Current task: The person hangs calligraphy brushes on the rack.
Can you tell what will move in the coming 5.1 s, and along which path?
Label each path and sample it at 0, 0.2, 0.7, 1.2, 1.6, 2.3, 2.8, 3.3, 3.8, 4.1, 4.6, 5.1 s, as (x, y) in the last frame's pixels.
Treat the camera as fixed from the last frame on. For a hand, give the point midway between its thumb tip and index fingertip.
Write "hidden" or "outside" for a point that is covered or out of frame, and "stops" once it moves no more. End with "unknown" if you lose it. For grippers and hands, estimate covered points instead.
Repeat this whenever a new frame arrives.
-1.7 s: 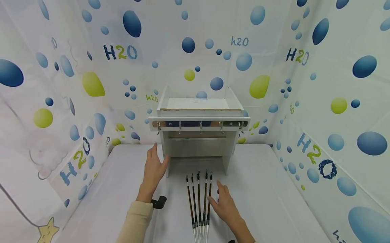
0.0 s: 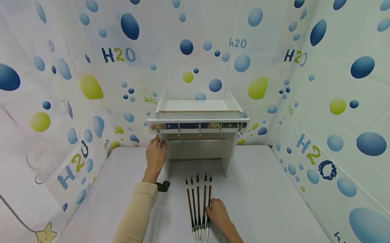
brown-handled calligraphy brush: (209, 207) (209, 207) (209, 206) (209, 205) (211, 200) (215, 190) (221, 183) (229, 176) (234, 175) (234, 174) (233, 172) (235, 168)
right hand: (204, 207) (204, 206) (204, 207) (205, 204) (207, 198) (211, 189) (216, 182) (223, 176) (229, 175) (230, 174) (229, 173) (231, 171)

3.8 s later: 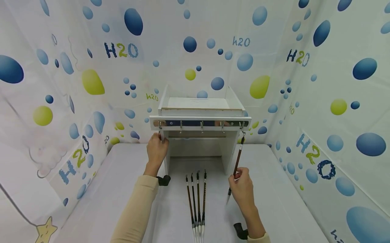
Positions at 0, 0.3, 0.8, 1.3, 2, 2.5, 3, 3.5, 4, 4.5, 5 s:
brown-handled calligraphy brush: (235, 173) (235, 172) (234, 171) (236, 166) (236, 160) stops
right hand: (230, 173) (230, 172) (230, 171) (232, 169) (232, 163) (230, 162) (231, 160) (225, 162) (212, 171) (205, 182) (203, 189)

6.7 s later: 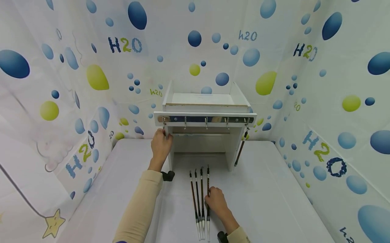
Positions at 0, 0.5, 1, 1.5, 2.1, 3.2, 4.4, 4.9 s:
brown-handled calligraphy brush: (208, 198) (210, 194) (211, 190) (215, 185) (217, 180) (224, 170) (225, 167) (223, 162)
right hand: (204, 195) (205, 190) (207, 185) (210, 181) (212, 177) (218, 168) (219, 164) (217, 162)

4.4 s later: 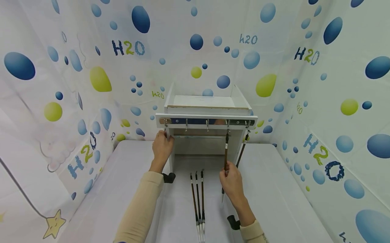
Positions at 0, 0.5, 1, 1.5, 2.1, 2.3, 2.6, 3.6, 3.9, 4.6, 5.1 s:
brown-handled calligraphy brush: (225, 169) (224, 164) (223, 160) stops
right hand: (220, 166) (218, 164) (217, 162) (217, 163) (221, 155) (224, 152) (230, 142) (246, 119) stops

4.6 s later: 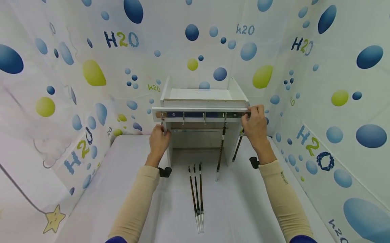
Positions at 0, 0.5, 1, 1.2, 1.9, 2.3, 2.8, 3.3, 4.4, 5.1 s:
brown-handled calligraphy brush: (193, 195) (193, 195) (193, 195) (193, 195) (193, 195) (193, 195) (193, 194) (192, 193) (196, 176) (198, 167)
left hand: (162, 129) (160, 133) (170, 154) (175, 164) (187, 187) (188, 189) (188, 189) (188, 188) (193, 168) (196, 158)

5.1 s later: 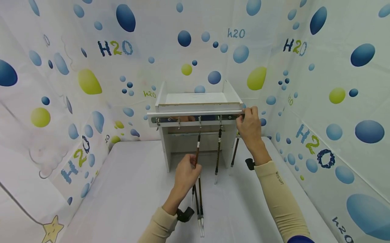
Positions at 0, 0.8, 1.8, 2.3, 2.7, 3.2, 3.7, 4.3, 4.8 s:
brown-handled calligraphy brush: (195, 171) (196, 167) (196, 165) (195, 165) (197, 163) (199, 160) (200, 154) stops
left hand: (193, 162) (193, 157) (192, 155) (191, 155) (193, 156) (195, 154) (196, 150) (196, 148) (195, 147)

